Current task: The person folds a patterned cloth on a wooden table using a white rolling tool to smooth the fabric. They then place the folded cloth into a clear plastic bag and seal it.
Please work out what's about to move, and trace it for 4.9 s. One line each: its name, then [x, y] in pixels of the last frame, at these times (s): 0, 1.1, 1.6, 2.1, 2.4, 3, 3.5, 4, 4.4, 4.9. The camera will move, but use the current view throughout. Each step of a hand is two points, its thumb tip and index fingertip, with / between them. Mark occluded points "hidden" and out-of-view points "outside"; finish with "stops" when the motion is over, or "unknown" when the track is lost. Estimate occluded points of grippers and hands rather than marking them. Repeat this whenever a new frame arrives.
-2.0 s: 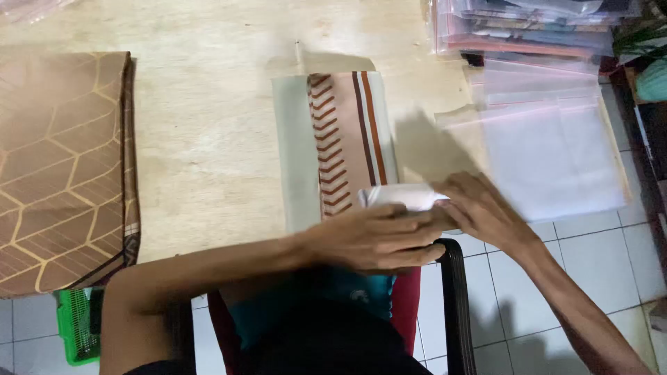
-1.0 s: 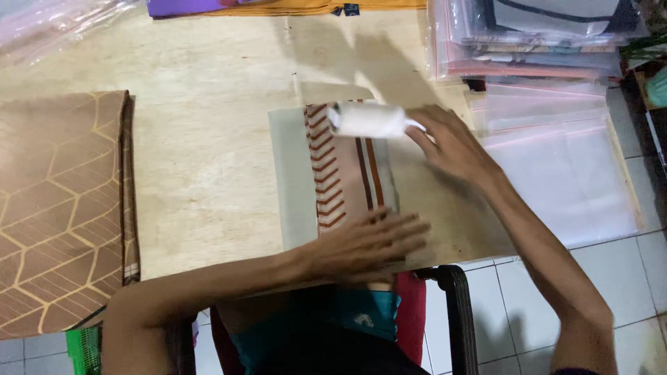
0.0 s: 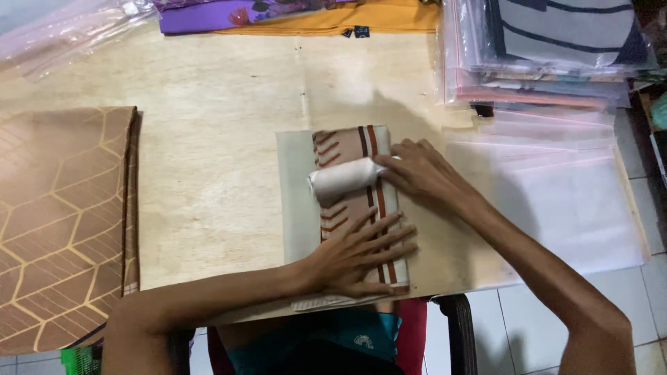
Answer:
white lint roller: [348, 177] [451, 191] [383, 198] [334, 119] [406, 97] [384, 237] [413, 268] [380, 174] [378, 129] [328, 149]
left hand: [395, 297]/[419, 248] [395, 305]/[416, 256] [382, 327]/[420, 276] [383, 316]/[417, 268] [392, 235]/[409, 201] [391, 180]/[412, 159] [410, 235]/[440, 184] [396, 328]/[423, 289] [386, 315]/[421, 288] [395, 305]/[422, 287]
right hand: [380, 173]/[378, 163] [479, 201]/[484, 184] [417, 201]/[408, 186] [365, 124]/[366, 117] [434, 122]/[431, 112] [423, 242]/[413, 229] [460, 280]/[444, 262] [415, 182]/[409, 169] [410, 143]/[405, 130] [361, 153]/[355, 139]

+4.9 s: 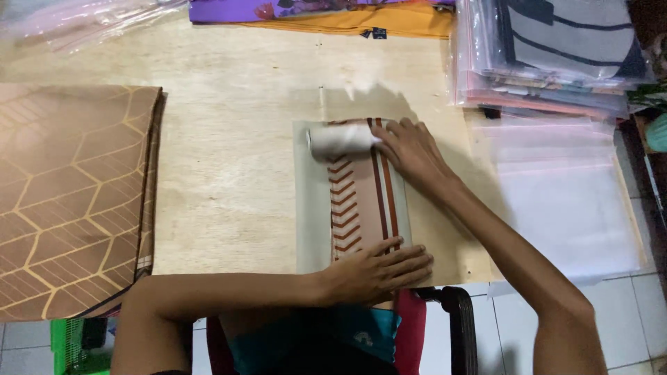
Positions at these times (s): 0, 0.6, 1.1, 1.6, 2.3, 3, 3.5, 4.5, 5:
white lint roller: [344, 140] [331, 187] [344, 292] [326, 272] [402, 232] [390, 113] [362, 164] [332, 311] [419, 247]
left hand: [403, 291]/[431, 273] [394, 155]/[406, 141] [370, 168]/[379, 155] [367, 172]/[370, 155] [389, 312]/[422, 284] [393, 284]/[420, 278] [375, 157]/[386, 156] [360, 160]/[372, 145] [390, 331]/[416, 297]
right hand: [376, 145]/[371, 132] [362, 181]/[366, 174] [380, 287]/[375, 274] [368, 277]/[359, 268] [438, 244]/[434, 230] [419, 127]/[417, 117] [378, 173]/[381, 166] [384, 292]/[365, 287] [449, 266]/[448, 251]

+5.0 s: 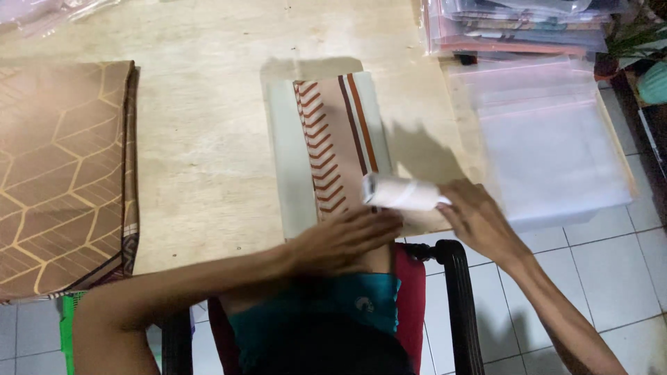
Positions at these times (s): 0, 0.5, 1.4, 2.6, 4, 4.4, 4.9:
white lint roller: [403, 194] [369, 114] [360, 87] [356, 74] [416, 195] [371, 200] [308, 135]
folded pale green cloth with brown stripes and chevrons: [330, 156] [330, 156] [330, 156] [334, 177] [320, 170] stops
left hand: [377, 272]/[400, 235] [373, 247]/[399, 235] [392, 217]/[403, 218] [253, 156]/[232, 114] [288, 190]/[285, 153] [287, 189]/[283, 153] [293, 154]/[284, 117]
right hand: [434, 208]/[432, 194] [402, 118]/[397, 109] [389, 117]/[381, 101] [385, 106]/[387, 95] [413, 250]/[401, 245] [372, 253]/[363, 247] [321, 190]/[328, 171]

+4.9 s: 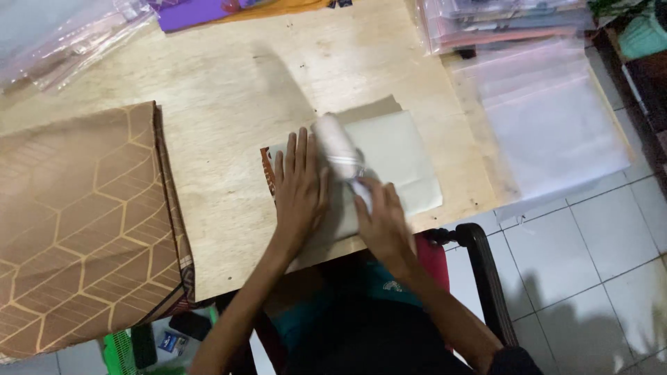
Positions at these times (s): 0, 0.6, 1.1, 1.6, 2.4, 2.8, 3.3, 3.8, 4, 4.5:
white lint roller: [339, 150] [384, 129] [312, 202] [280, 124] [322, 259] [428, 183] [421, 119] [400, 139] [388, 104] [389, 138]
left hand: [327, 169]/[314, 136] [334, 172]/[319, 137] [357, 267]/[354, 224] [352, 272]/[351, 228] [306, 158]/[310, 140] [414, 253]/[426, 214] [410, 260]/[428, 218] [432, 252]/[449, 205] stops
right hand: [358, 199]/[361, 181] [396, 177]/[399, 162] [356, 208]/[344, 192] [321, 135]/[316, 122] [360, 246]/[345, 235] [462, 221]/[466, 204] [456, 125]/[454, 115] [437, 132]/[429, 129] [419, 100]/[414, 99] [420, 132]/[416, 127]

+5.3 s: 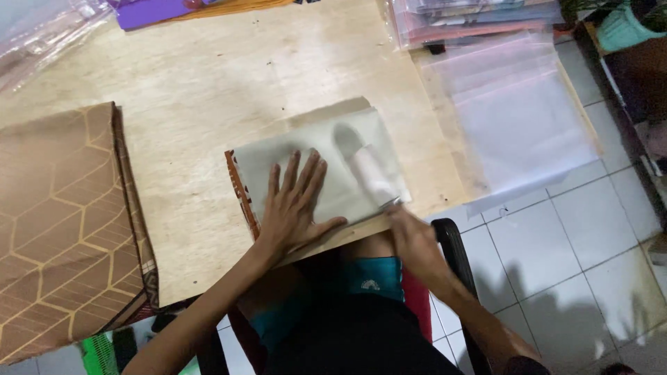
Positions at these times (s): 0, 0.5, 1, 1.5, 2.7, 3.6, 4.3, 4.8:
white lint roller: [374, 178] [380, 187] [362, 196] [356, 199] [366, 108] [254, 150] [267, 193] [315, 223]
left hand: [348, 224]/[325, 162] [348, 225]/[322, 163] [349, 228]/[322, 163] [348, 237]/[323, 164] [323, 160]/[317, 122] [313, 259]/[321, 211] [278, 157]/[285, 149] [253, 174]/[260, 165]
right hand: [391, 214]/[391, 206] [388, 235]/[381, 225] [371, 243]/[365, 236] [369, 247]/[358, 244] [382, 149]/[384, 132] [292, 151]/[286, 136] [306, 196]/[300, 181] [347, 278]/[353, 256]

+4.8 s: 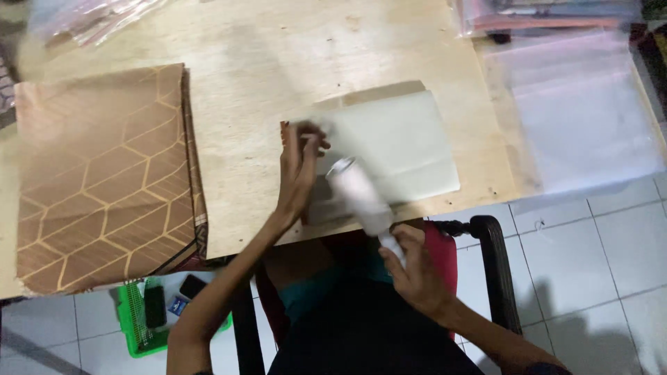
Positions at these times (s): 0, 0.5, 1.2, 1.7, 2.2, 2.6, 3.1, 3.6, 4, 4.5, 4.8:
white lint roller: [361, 197] [440, 176] [492, 176] [359, 121] [432, 97] [492, 91] [523, 116] [524, 110] [474, 52] [601, 33] [615, 46]
folded pale green cloth with brown stripes and chevrons: [372, 156] [372, 156] [372, 156] [372, 156] [372, 156] [372, 156] [372, 156] [373, 159] [397, 164] [466, 178] [465, 169]
left hand: [314, 137]/[320, 130] [366, 185]/[357, 150] [368, 192]/[361, 156] [344, 138]/[331, 104] [349, 139]/[333, 103] [349, 139]/[334, 99] [444, 196]/[465, 162] [436, 165]/[456, 151] [444, 152]/[485, 108] [466, 160]/[531, 121] [491, 180]/[549, 141]
right hand: [387, 255]/[395, 234] [435, 222]/[423, 219] [478, 224]/[464, 220] [373, 164]/[371, 148] [434, 147]/[441, 140] [489, 138]/[505, 132] [487, 162]/[491, 161] [459, 162]/[485, 150] [423, 154]/[455, 115] [484, 154]/[515, 122] [504, 146]/[527, 132]

